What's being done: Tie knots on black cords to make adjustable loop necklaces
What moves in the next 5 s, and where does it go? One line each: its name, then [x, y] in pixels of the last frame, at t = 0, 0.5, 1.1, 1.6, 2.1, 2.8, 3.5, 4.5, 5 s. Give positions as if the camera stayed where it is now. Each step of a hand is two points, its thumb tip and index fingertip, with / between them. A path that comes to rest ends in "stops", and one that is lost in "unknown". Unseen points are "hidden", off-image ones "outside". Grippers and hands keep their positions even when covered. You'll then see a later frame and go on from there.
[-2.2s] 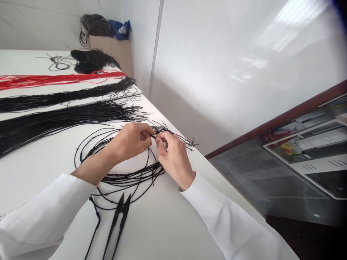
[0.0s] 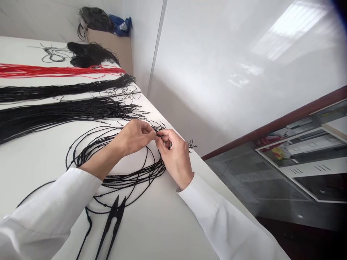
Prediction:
short thin black cord piece: hidden hidden [154, 137] [155, 137] [156, 138] [155, 139] hidden hidden outside
left hand: [156, 136]/[153, 140] [155, 137]/[153, 140] [152, 133]/[150, 136] [152, 135]/[151, 138] [152, 133]/[148, 138] [154, 130]/[153, 137] [147, 125]/[151, 127] unknown
right hand: [157, 138]/[156, 137] [158, 139]/[157, 139] [158, 137]/[157, 138] [158, 138]/[157, 139] [159, 139]/[157, 139] [159, 141]/[155, 144] [159, 142]/[155, 145] [164, 149]/[161, 141] outside

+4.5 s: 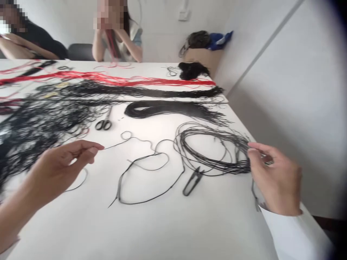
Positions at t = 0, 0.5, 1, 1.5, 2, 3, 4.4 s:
black braided cord necklace: [149, 199] [149, 199] [152, 202] [150, 202] [149, 205] [150, 210] [149, 205]
left hand: [93, 152]/[94, 149] [118, 178]/[118, 175] [130, 179]/[130, 178] [135, 178]/[134, 175] [134, 177]/[137, 179] [136, 178]/[138, 183] [139, 178]/[136, 186]
right hand: [247, 152]/[243, 146] [142, 175]/[141, 171] [136, 168]/[135, 178] [138, 168]/[138, 174] [139, 170]/[137, 178] stops

